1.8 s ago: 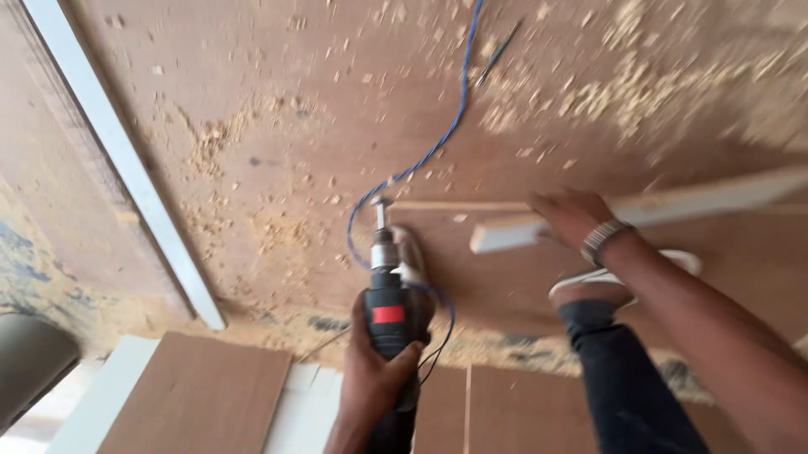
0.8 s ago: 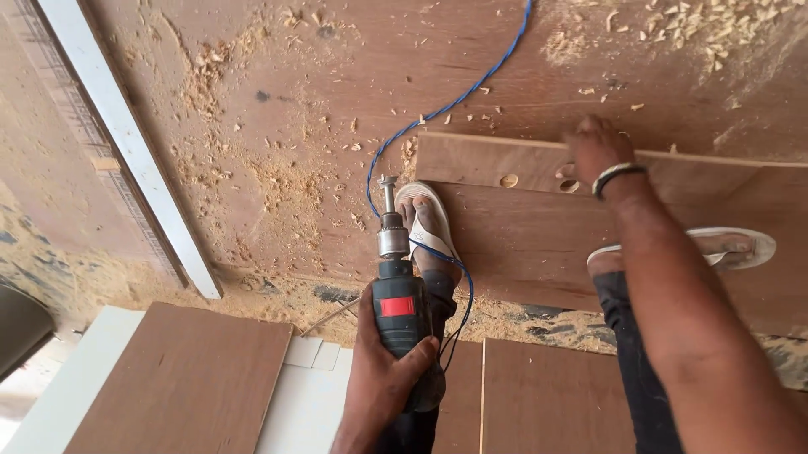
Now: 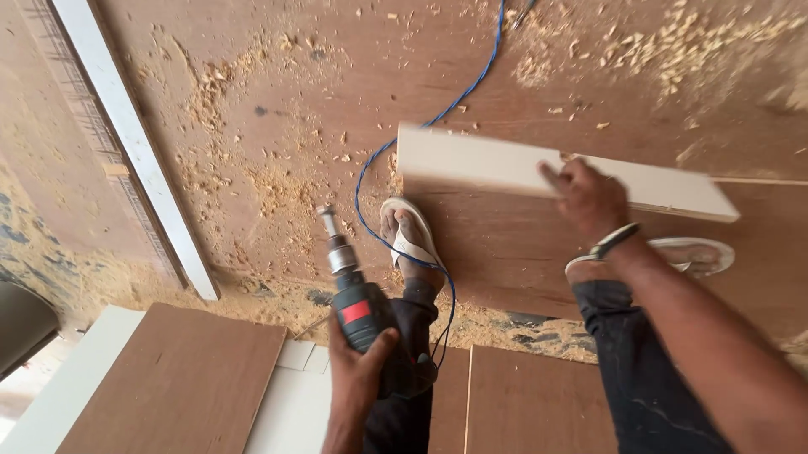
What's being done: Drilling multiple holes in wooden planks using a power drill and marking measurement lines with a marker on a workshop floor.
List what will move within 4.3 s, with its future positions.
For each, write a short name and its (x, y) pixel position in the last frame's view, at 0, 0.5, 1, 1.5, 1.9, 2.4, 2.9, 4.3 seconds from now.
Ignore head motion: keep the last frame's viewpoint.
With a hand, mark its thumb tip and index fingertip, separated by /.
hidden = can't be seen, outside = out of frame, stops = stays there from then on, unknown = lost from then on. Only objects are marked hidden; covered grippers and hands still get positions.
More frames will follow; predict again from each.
corded power drill: (366, 323) (359, 329) (374, 335) (375, 335) (381, 323) (381, 317) (385, 320) (415, 306)
white laminated plank with hole: (562, 174) (532, 181) (500, 200) (489, 205) (481, 193) stops
left hand: (395, 336)/(351, 301) (380, 337)/(350, 314) (395, 345)/(366, 321) (397, 343)/(365, 315) (406, 335)/(374, 308) (407, 330)/(370, 297) (408, 332)/(376, 298) (444, 322)/(406, 291)
right hand: (565, 190)/(539, 166) (526, 225)/(530, 159) (504, 213)/(507, 170) (516, 235)/(517, 179) (509, 222)/(512, 166) stops

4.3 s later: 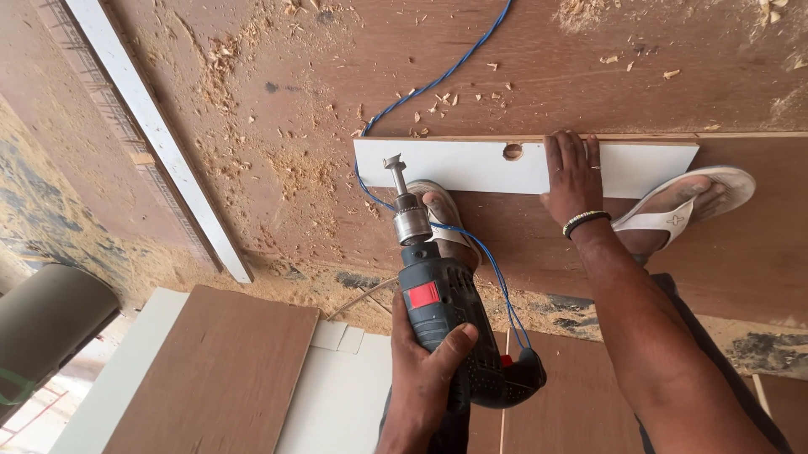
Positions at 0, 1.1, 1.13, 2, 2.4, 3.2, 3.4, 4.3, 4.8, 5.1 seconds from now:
corded power drill: (439, 305) (428, 293) (429, 294) (415, 296) (434, 287) (512, 252) (567, 250) (574, 222) (540, 238) (543, 234)
left hand: (473, 326)/(431, 285) (459, 314)/(425, 279) (460, 315)/(427, 281) (444, 314)/(415, 278) (468, 311)/(435, 274) (548, 265)/(503, 237) (562, 230)/(538, 226) (470, 161)/(450, 131) (533, 181)/(533, 199) (537, 176)/(533, 198)
right hand: (547, 196)/(552, 134) (482, 199)/(481, 134) (475, 200)/(470, 134) (465, 195)/(462, 134) (577, 195)/(587, 131) (547, 374)/(553, 258) (571, 369)/(610, 275) (578, 319)/(584, 266) (561, 315)/(584, 240) (556, 304)/(585, 227)

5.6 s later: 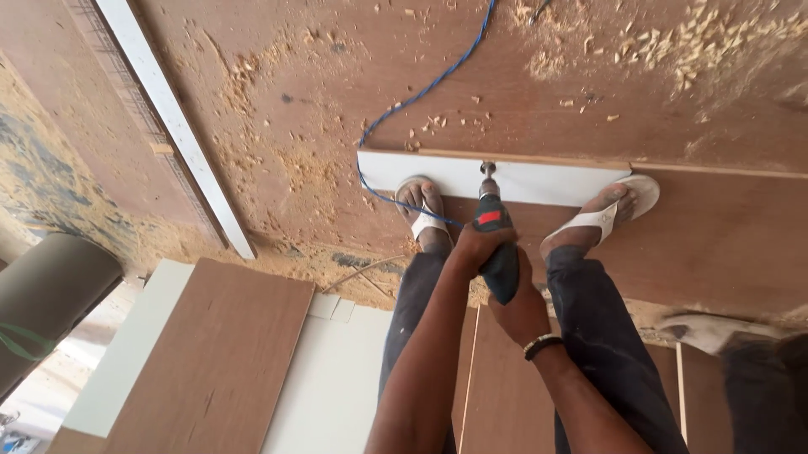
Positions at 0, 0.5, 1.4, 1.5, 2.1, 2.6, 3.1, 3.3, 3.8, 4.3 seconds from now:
corded power drill: (496, 240) (501, 245) (503, 241) (503, 244) (461, 299) (449, 295) (466, 283) (486, 284) (504, 285) (500, 253)
white laminated plank with hole: (492, 180) (492, 180) (492, 180) (492, 180) (492, 180) (516, 158) (600, 96) stops
left hand: (516, 234)/(499, 232) (511, 230)/(502, 233) (510, 224)/(510, 229) (511, 224)/(506, 231) (474, 302)/(457, 278) (461, 302)/(450, 280) (477, 290)/(467, 270) (498, 286)/(483, 272) (502, 218)/(515, 233) (496, 189)/(506, 203)
right hand: (496, 296)/(527, 248) (511, 294)/(529, 236) (512, 290)/(527, 231) (510, 292)/(524, 231) (522, 269)/(555, 227) (546, 185)/(569, 128) (542, 221)/(564, 184) (502, 290)/(489, 267) (504, 310)/(520, 272) (497, 309)/(524, 252)

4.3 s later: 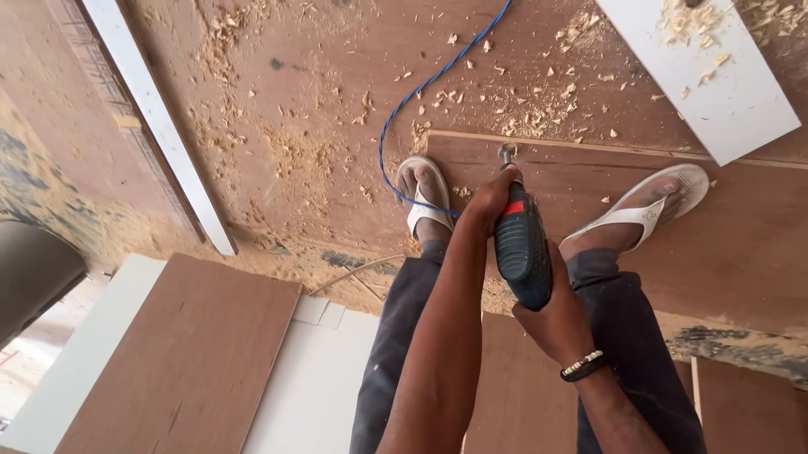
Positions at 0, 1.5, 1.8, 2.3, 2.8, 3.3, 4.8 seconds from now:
corded power drill: (520, 240) (520, 224) (515, 228) (516, 226) (525, 228) (502, 268) (585, 395)
white laminated plank with hole: (678, 33) (678, 33) (678, 33) (678, 33) (678, 33) (678, 33) (754, 145)
left hand: (515, 166)/(525, 183) (517, 161)/(523, 181) (511, 161)/(519, 181) (514, 161)/(516, 181) (524, 167)/(520, 185) (470, 203)/(517, 215) (528, 308)/(590, 333)
right hand: (519, 304)/(554, 237) (524, 288)/(552, 217) (520, 293)/(553, 220) (522, 292)/(553, 215) (528, 295)/(558, 227) (517, 345)/(543, 272) (805, 131)/(801, 129)

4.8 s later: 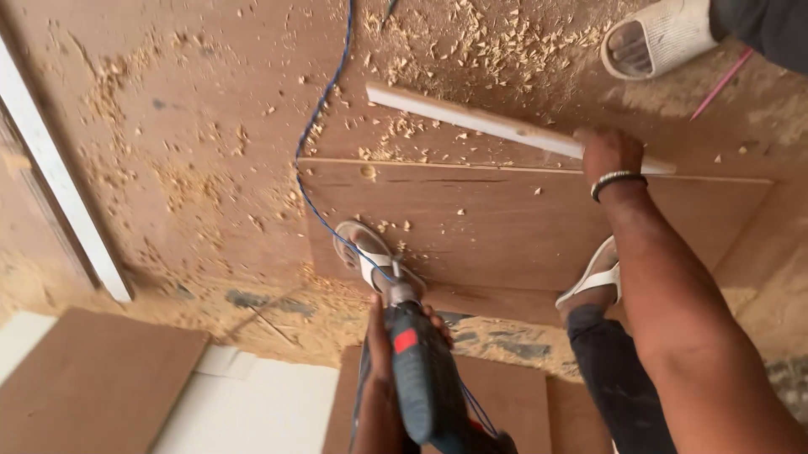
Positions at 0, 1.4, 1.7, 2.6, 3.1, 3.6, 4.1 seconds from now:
corded power drill: (422, 368) (677, 397) (693, 393) (688, 383) (688, 381) (681, 372) (689, 369)
white laminated plank with hole: (518, 130) (712, 216) (714, 210) (705, 204) (701, 202) (687, 201) (683, 204)
left hand: (368, 289)/(423, 306) (627, 327)/(670, 352) (640, 327)/(686, 350) (640, 318)/(681, 341) (640, 317)/(682, 340) (633, 310)/(671, 332) (639, 307)/(678, 330)
right hand: (584, 132)/(584, 132) (689, 238)/(708, 181) (680, 231)/(700, 180) (679, 225)/(701, 174) (680, 223)/(699, 173) (742, 230)/(768, 173) (745, 228)/(763, 176)

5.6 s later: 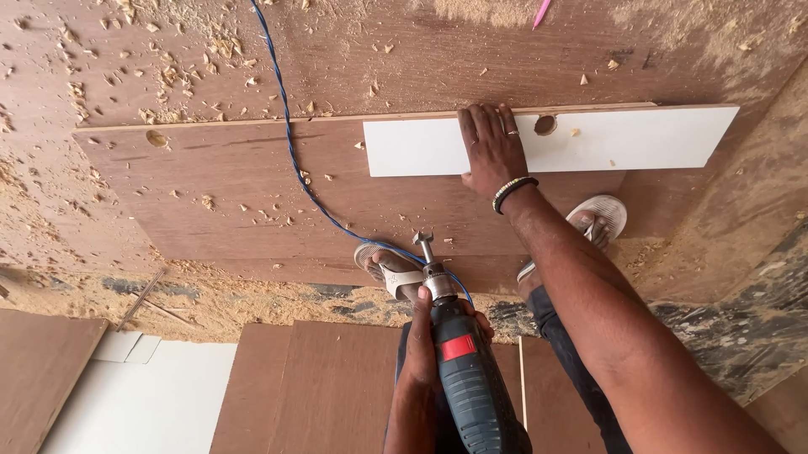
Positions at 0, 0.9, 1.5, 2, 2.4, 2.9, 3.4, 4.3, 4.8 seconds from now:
corded power drill: (465, 359) (466, 355) (574, 340) (586, 277) (589, 238) (586, 229) (579, 213) (586, 207) (576, 209)
left hand: (415, 289)/(466, 313) (414, 280)/(468, 302) (549, 226)/(559, 253) (568, 168)/(578, 202) (579, 155)/(597, 187) (601, 174)/(579, 205) (594, 184)/(568, 200) (595, 174)/(576, 194) (584, 176)/(573, 197)
right hand: (469, 177)/(466, 106) (597, 179)/(623, 99) outside/(564, 394) (578, 373)/(603, 304) (583, 315)/(631, 247) (587, 293)/(619, 228) (577, 283)/(624, 208) (590, 274)/(636, 191) (582, 278)/(626, 197)

